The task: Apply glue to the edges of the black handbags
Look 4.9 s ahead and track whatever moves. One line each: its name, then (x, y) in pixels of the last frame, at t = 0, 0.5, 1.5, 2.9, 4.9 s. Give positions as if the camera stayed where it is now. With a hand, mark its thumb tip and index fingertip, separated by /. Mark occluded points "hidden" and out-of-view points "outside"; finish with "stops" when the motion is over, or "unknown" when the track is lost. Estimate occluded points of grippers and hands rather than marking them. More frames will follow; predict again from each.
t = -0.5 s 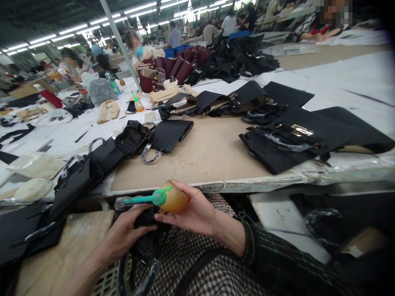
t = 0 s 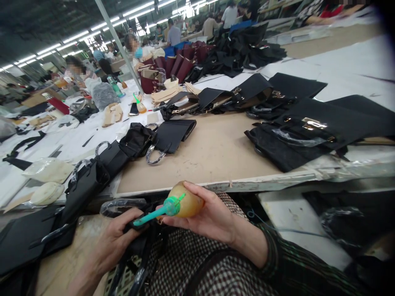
glue bottle with green nozzle: (184, 201) (186, 199) (197, 197) (184, 232) (187, 228)
black handbag with wrapped handles: (141, 243) (153, 236) (134, 261) (158, 244) hidden
left hand: (144, 223)/(148, 219) (154, 224)/(152, 210) (99, 236)/(88, 236) (160, 248)/(153, 241) unknown
right hand: (185, 183)/(173, 193) (190, 183)/(180, 189) (200, 196)/(193, 184) (191, 220)/(172, 222) (184, 262)/(184, 205)

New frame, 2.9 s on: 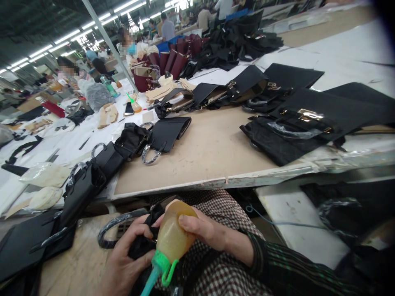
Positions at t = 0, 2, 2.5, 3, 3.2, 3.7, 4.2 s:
glue bottle with green nozzle: (175, 233) (175, 230) (172, 242) (196, 207) (193, 203) (188, 207) (188, 207)
black handbag with wrapped handles: (151, 245) hidden (138, 279) (152, 264) (157, 256) stops
right hand: (181, 221)/(164, 223) (173, 264)/(171, 207) (181, 254)/(167, 218) (190, 218)/(191, 190) (188, 218)/(187, 189) (184, 221)/(181, 195) (184, 223)/(182, 195)

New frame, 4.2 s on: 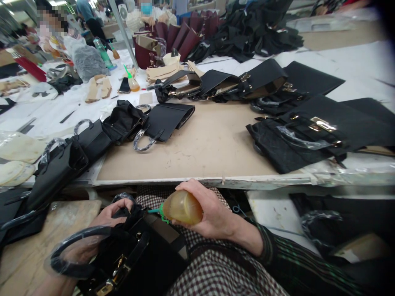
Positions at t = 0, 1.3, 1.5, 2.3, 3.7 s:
glue bottle with green nozzle: (181, 208) (187, 210) (184, 211) (198, 221) (196, 203)
black handbag with wrapped handles: (141, 255) (142, 257) (142, 256) (141, 261) (133, 258)
left hand: (138, 218)/(128, 214) (138, 219)/(130, 214) (138, 220)/(132, 212) (141, 219)/(133, 212) (127, 256)/(119, 250)
right hand: (174, 225)/(176, 193) (178, 228)/(181, 196) (176, 228)/(177, 196) (193, 235)/(190, 211) (189, 210)/(193, 191)

